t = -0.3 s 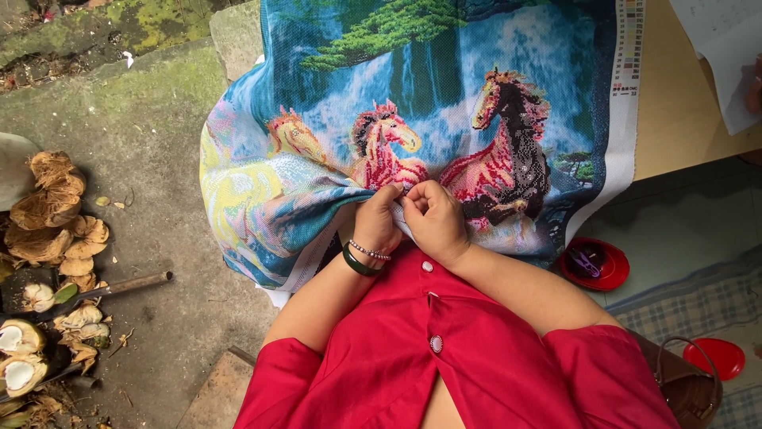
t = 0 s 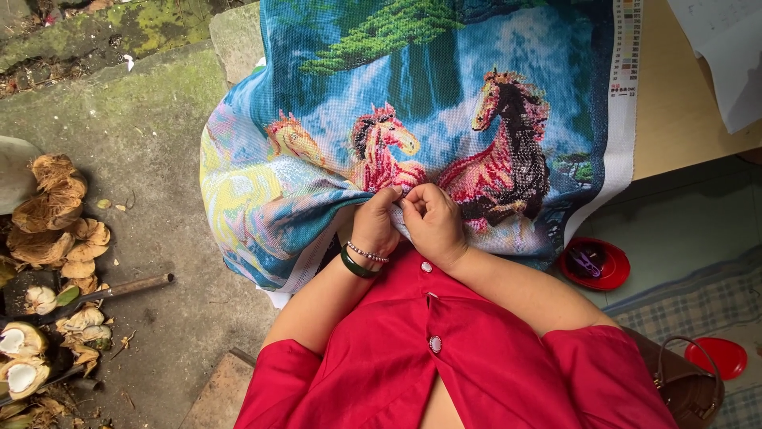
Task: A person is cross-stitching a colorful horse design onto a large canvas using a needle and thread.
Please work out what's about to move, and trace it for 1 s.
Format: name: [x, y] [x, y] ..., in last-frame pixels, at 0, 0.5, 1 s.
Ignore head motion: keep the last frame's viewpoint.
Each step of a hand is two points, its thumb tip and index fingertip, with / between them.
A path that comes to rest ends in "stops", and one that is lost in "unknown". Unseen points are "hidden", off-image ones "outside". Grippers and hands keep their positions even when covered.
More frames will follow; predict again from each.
right hand: [407, 203]/[409, 201] [406, 199]/[409, 199] [404, 202]/[419, 185]

